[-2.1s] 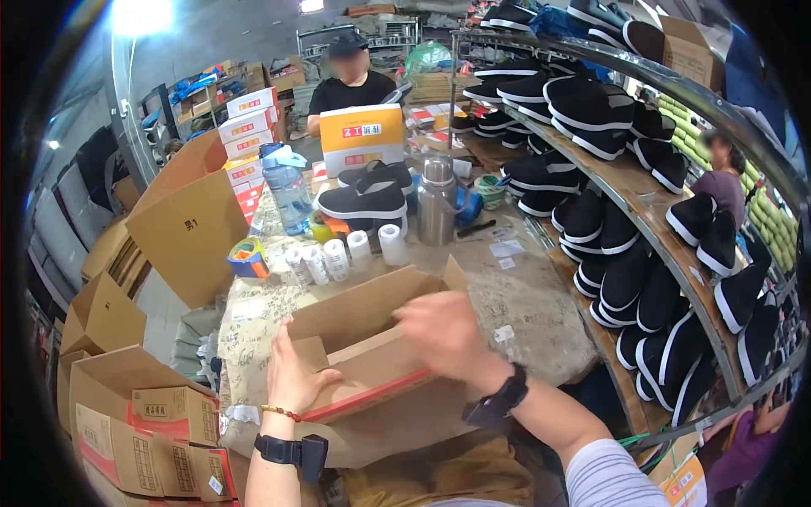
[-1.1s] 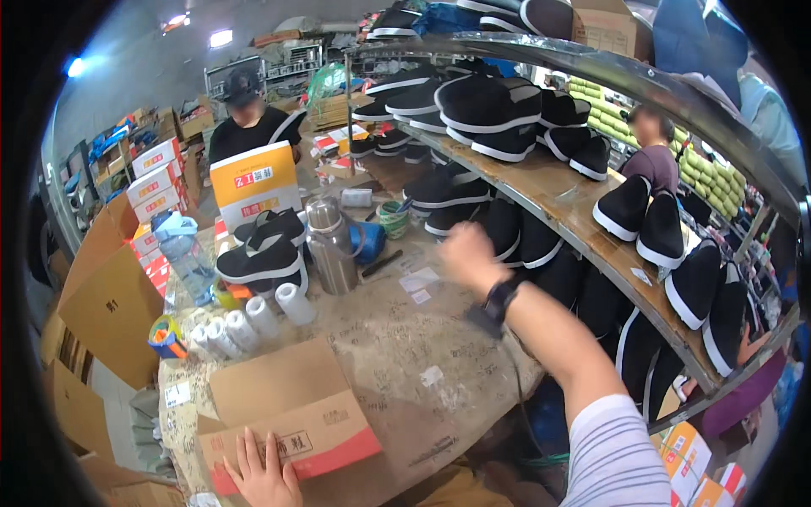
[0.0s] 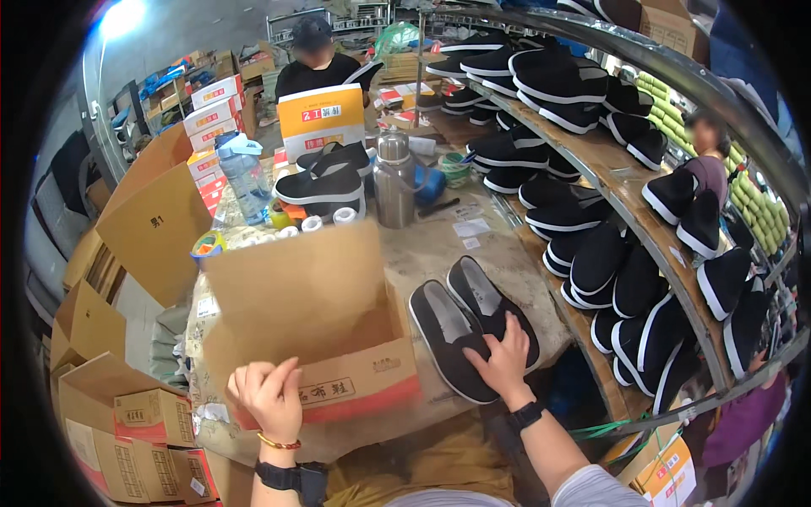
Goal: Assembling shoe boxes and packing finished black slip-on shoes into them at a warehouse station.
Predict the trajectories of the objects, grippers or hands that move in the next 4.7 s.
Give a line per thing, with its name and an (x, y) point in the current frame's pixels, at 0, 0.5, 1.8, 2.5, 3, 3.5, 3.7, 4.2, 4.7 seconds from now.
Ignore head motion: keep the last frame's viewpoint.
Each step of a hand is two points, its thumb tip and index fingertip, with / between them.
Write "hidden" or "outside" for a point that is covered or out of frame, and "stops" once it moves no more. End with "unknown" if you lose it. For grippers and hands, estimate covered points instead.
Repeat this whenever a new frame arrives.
brown shoe box with red stripe: (317, 355) (326, 339) (332, 328) (332, 336) (330, 384) hidden hidden hidden hidden
black slip-on shoe: (452, 340) (453, 323) (353, 352) hidden hidden hidden hidden hidden hidden
black slip-on shoe: (494, 308) (529, 317) (337, 321) hidden hidden hidden hidden hidden hidden
left hand: (296, 372)/(294, 362) (350, 376)/(351, 362) (280, 347)/(255, 319) (317, 394)/(298, 330) (323, 447)/(270, 439) unknown
right hand: (471, 350)/(489, 341) (507, 361)/(488, 364) (414, 280)/(405, 271) (385, 348)/(344, 305) (431, 352)/(412, 318) outside outside (346, 493)/(338, 492) (361, 494)/(352, 492)

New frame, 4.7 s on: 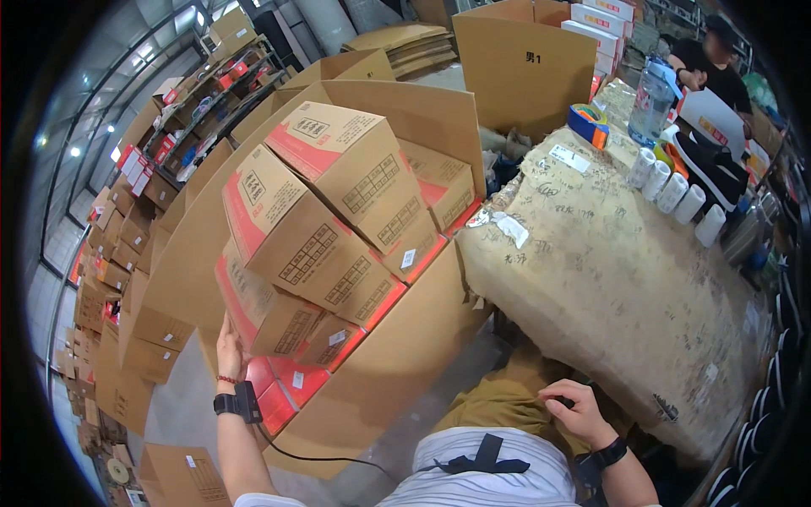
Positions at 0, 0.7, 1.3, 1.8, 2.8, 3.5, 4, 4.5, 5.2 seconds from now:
brown shoe box with red stripe: (266, 308) (267, 319) hidden hidden hidden hidden hidden hidden (328, 234)
brown shoe box with red stripe: hidden hidden hidden hidden hidden hidden hidden outside (679, 376)
flat brown shoe box blanks: hidden hidden hidden hidden hidden hidden outside outside (679, 376)
left hand: (235, 330)/(230, 306) (234, 337)/(229, 309) (534, 352)/(558, 355) (644, 440)/(651, 449) (642, 431)/(649, 441) (659, 486)/(658, 499) (638, 451)/(643, 463) (630, 458)/(639, 467) (610, 306)/(607, 299)
right hand: (548, 404)/(544, 395) (550, 404)/(546, 395) (584, 426)/(585, 414) outside outside outside outside outside (732, 485)/(734, 483)

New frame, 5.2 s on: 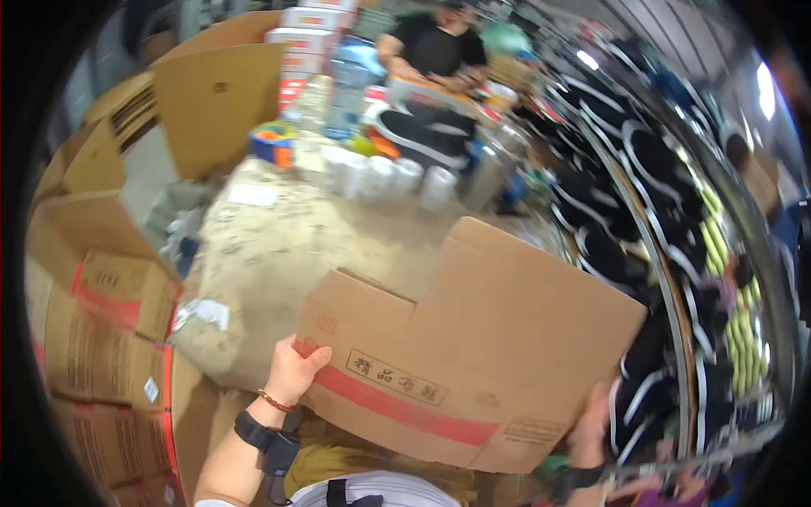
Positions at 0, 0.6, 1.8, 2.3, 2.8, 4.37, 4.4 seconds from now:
brown shoe box with red stripe: (456, 361) (368, 299) (396, 262) (405, 278) (406, 295) (415, 288) (415, 288)
flat brown shoe box blanks: (456, 361) (369, 301) hidden hidden hidden hidden hidden
black slip-on shoe: hidden hidden hidden hidden hidden (548, 281) (540, 255)
left hand: (333, 349)/(330, 337) (268, 330)/(252, 308) (319, 211)/(313, 194) (332, 258)/(327, 215) (365, 296)/(366, 256) (388, 326)/(403, 315) (390, 328)/(405, 315)
right hand: (607, 385)/(608, 378) (444, 361)/(470, 330) (420, 261)/(417, 262) (465, 267)/(475, 228) (567, 284)/(577, 272) (518, 303)/(514, 293) (507, 295)/(509, 288)

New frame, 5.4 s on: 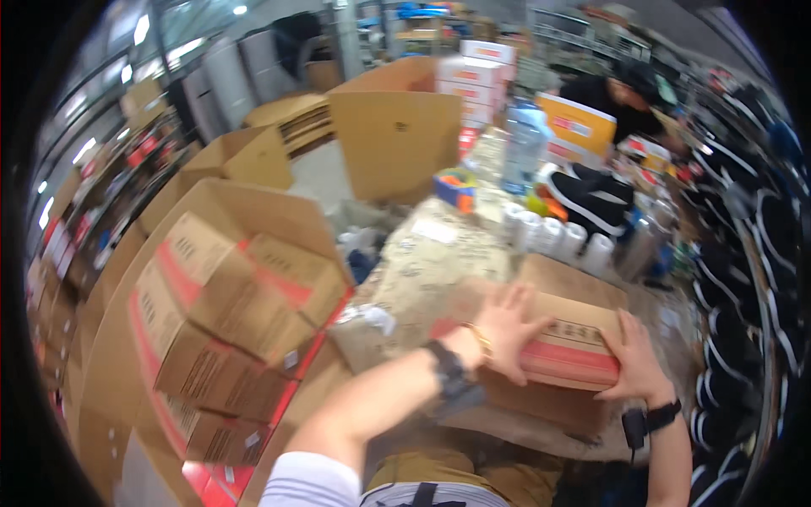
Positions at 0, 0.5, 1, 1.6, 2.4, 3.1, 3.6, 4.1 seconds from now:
brown shoe box with red stripe: (570, 345) (577, 352) (369, 295) (140, 311) (210, 279) stops
brown shoe box with red stripe: (532, 311) (532, 311) (532, 311) (532, 311) (540, 345) (563, 337) (560, 318) (574, 339)
left hand: (517, 371)/(552, 314) (531, 390)/(568, 348) (433, 442)/(360, 371) (95, 320)/(116, 311) (433, 377)/(425, 338) (487, 296)/(492, 275) (492, 314)/(479, 244) (499, 323)/(508, 278)
right hand: (601, 396)/(605, 331) (658, 363)/(649, 339) (497, 443)/(451, 387) (443, 443)/(432, 431) (579, 414)/(610, 392) (670, 398)/(665, 362) (618, 311)/(619, 310) (602, 334)/(624, 302)

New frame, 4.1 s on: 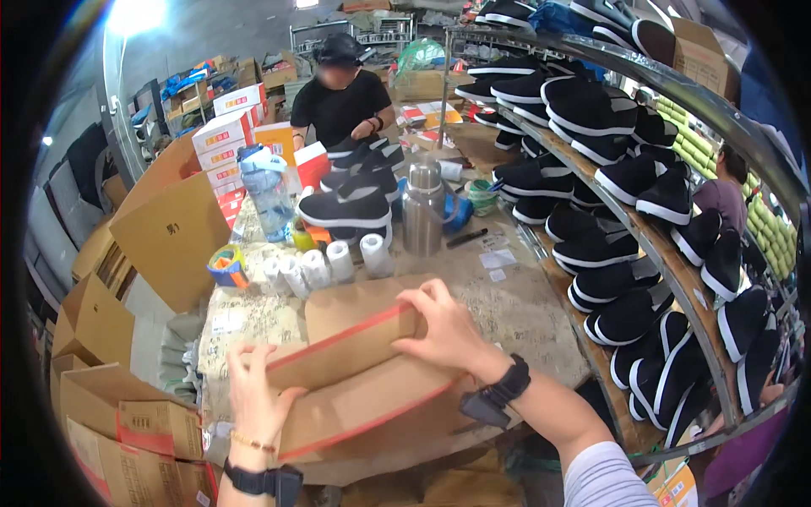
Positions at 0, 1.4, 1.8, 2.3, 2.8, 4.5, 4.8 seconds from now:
brown shoe box with red stripe: (361, 374) (337, 367) (337, 367) (345, 367) (361, 381) (128, 424) (126, 420)
black slip-on shoe: hidden (487, 361) (371, 349) (338, 399) (338, 399) hidden hidden
black slip-on shoe: hidden (569, 333) (494, 366) (414, 289) (348, 353) hidden hidden
left hand: (294, 394)/(269, 353) (424, 429)/(413, 396) (326, 392)/(334, 373) (265, 373)/(261, 350) (282, 372)/(254, 357) (185, 473)/(164, 460) (179, 437)/(167, 425)
right hand: (399, 344)/(403, 299) (533, 352)/(503, 333) (491, 373)/(469, 364) (423, 325)/(432, 330) (430, 318)/(429, 301) (172, 413)/(184, 422) (268, 414)/(265, 417)

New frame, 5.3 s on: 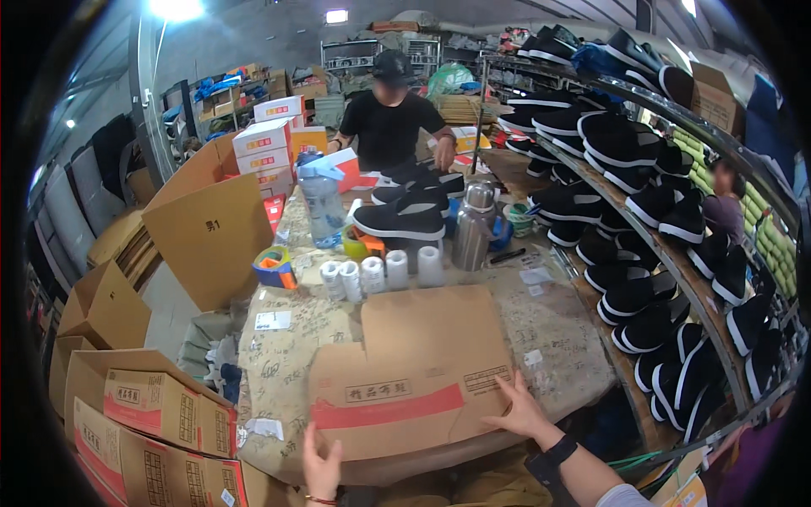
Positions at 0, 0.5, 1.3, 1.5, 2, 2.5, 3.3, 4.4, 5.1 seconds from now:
brown shoe box with red stripe: (412, 378) (480, 365) (448, 349) (436, 364) (464, 347) (440, 352) (425, 361) (425, 363) (433, 364)
black slip-on shoe: hidden hidden (641, 292) (641, 292) (641, 292) (634, 303) (525, 362) (436, 386) hidden
black slip-on shoe: hidden hidden hidden hidden hidden (632, 319) (587, 346) (427, 349) hidden
left hand: (340, 448)/(313, 423) (382, 475)/(355, 407) (377, 378)/(335, 326) (367, 385)/(340, 340) (367, 376)/(351, 347) (391, 390)/(382, 354) (504, 400)/(492, 361) (363, 372)/(332, 342) (402, 418)/(402, 352)
right hand: (486, 418)/(500, 379) (544, 381)/(532, 348) (511, 305)/(516, 290) (480, 347)/(480, 308) (518, 337)/(515, 321) (640, 298)/(654, 294) (565, 355)/(545, 350) (493, 323)/(494, 311) (484, 381)/(452, 334)

